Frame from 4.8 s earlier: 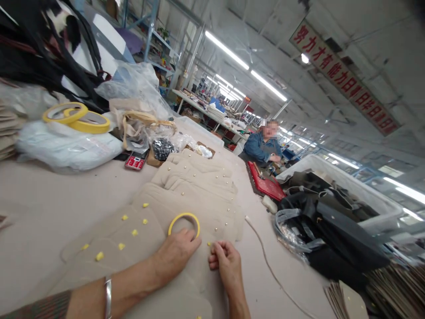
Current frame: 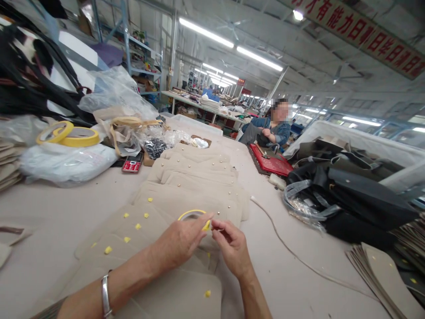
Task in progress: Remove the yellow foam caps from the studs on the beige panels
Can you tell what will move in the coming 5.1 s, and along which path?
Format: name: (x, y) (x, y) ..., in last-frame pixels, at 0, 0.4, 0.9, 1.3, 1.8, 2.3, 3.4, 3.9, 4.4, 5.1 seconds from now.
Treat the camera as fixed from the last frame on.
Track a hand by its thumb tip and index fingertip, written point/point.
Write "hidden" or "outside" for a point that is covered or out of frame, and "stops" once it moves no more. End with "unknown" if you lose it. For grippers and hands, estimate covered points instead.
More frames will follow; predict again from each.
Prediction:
left hand: (204, 233)/(214, 216) (202, 235)/(210, 225) (203, 232)/(204, 241) (199, 241)/(199, 243) stops
right hand: (215, 231)/(210, 224) (212, 235)/(206, 238) (213, 228)/(212, 233) (219, 235)/(219, 240) (217, 236)/(218, 237) (216, 238)/(213, 243) (211, 240)/(206, 242) (221, 222)/(221, 227) (218, 221)/(216, 227) (217, 221)/(215, 226)

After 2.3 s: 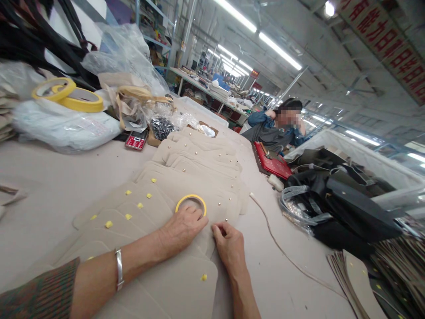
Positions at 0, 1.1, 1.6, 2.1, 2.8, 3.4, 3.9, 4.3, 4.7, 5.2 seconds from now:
thin yellow tape roll: (191, 210) (192, 213) (192, 209) (192, 210) (191, 209) (191, 197) (190, 207) (192, 211) (187, 210) (194, 210)
left hand: (198, 224)/(199, 227) (202, 225)/(201, 230) (201, 225)/(200, 230) (200, 229)/(198, 232) (198, 227)/(198, 230) (197, 213)/(198, 215) (198, 219)/(209, 212) (201, 225)/(214, 212) (197, 219)/(198, 227) (201, 224)/(198, 233)
right hand: (215, 226)/(211, 231) (212, 229)/(206, 230) (222, 212)/(220, 217) (218, 211)/(215, 216) (217, 211)/(214, 215) (217, 216)/(209, 213) (217, 216)/(212, 213) (210, 224)/(203, 225) (209, 223)/(204, 224) (212, 217)/(210, 222)

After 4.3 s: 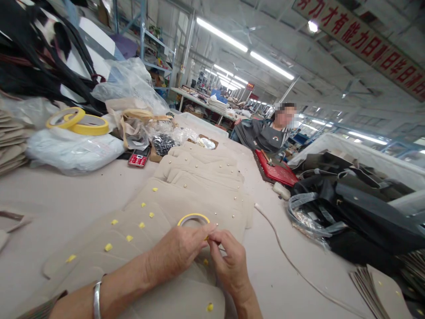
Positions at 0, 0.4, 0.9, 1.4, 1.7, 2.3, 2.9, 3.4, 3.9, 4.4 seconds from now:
left hand: (203, 244)/(216, 228) (199, 237)/(201, 246) (204, 242)/(201, 252) (197, 244)/(199, 246) (197, 246)/(199, 247) (198, 245)/(199, 246) (203, 246)/(212, 239) (205, 246)/(209, 246) (201, 240)/(202, 246) (198, 243)/(199, 247)
right hand: (214, 241)/(206, 243) (213, 241)/(207, 242) (215, 234)/(214, 239) (213, 239)/(212, 244) (211, 248)/(210, 256) (212, 248)/(210, 255) (213, 244)/(209, 248) (214, 246)/(208, 248) (216, 228)/(214, 233) (214, 223)/(212, 227)

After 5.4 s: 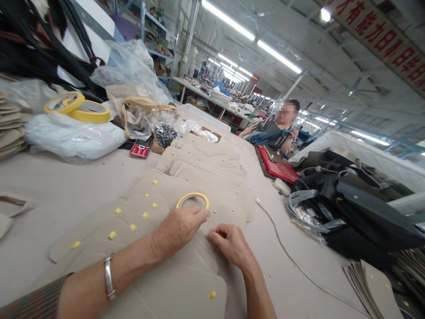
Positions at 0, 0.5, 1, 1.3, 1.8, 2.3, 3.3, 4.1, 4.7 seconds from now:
thin yellow tape roll: (193, 206) (197, 213) (193, 210) (191, 206) (190, 208) (193, 209) (196, 212) (191, 207) (185, 214)
left hand: (204, 221)/(208, 219) (209, 230)/(216, 216) (204, 222)/(202, 229) (202, 220)/(201, 224) (196, 224)/(199, 227) (197, 225)/(200, 228) (201, 226)/(209, 231) (200, 222)/(202, 225) (189, 232)/(194, 235)
right hand: (213, 232)/(210, 238) (215, 228)/(209, 228) (212, 223)/(209, 226) (220, 210)/(219, 214) (215, 211)/(214, 214) (216, 211)/(212, 215) (215, 231)/(209, 233) (215, 220)/(213, 225) (210, 237)/(209, 243)

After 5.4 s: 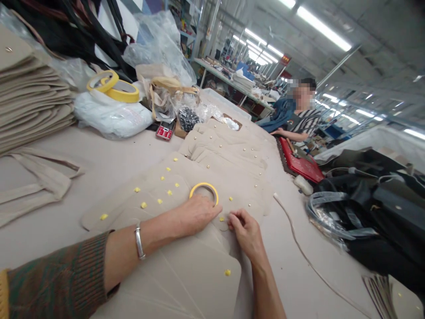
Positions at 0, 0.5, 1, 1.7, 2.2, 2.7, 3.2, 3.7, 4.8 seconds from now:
thin yellow tape roll: (204, 197) (204, 196) (204, 197) (203, 196) (207, 190) (206, 182) (202, 205) (203, 173) (83, 174)
stack of beige panels with yellow-covered studs: (169, 239) (169, 239) (169, 239) (169, 239) (169, 239) (168, 221) (148, 220) (156, 259) (76, 297)
left hand: (209, 213)/(213, 215) (208, 212)/(213, 216) (208, 213)/(213, 216) (208, 213)/(212, 216) (211, 209)/(216, 211) (214, 198)/(216, 198) (209, 226)/(216, 222) (213, 196)/(221, 193) unknown
right hand: (229, 215)/(227, 216) (225, 216)/(223, 223) (224, 217)/(224, 226) (223, 217)/(219, 222) (228, 207)/(236, 194) (221, 218)/(223, 201) (228, 205)/(227, 200) (230, 211)/(228, 204) (179, 236)/(187, 215)

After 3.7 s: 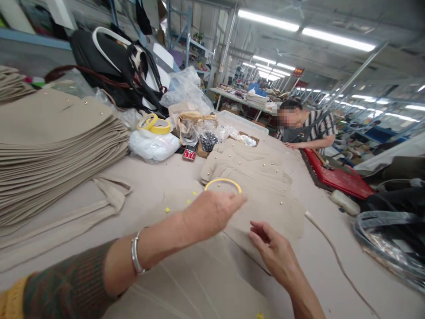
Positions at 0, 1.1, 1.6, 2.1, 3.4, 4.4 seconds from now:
thin yellow tape roll: (223, 191) (130, 195) stops
stack of beige panels with yellow-covered studs: (186, 275) (124, 304) outside outside outside outside
right hand: (252, 230)/(251, 223) (204, 254)/(210, 233) unknown

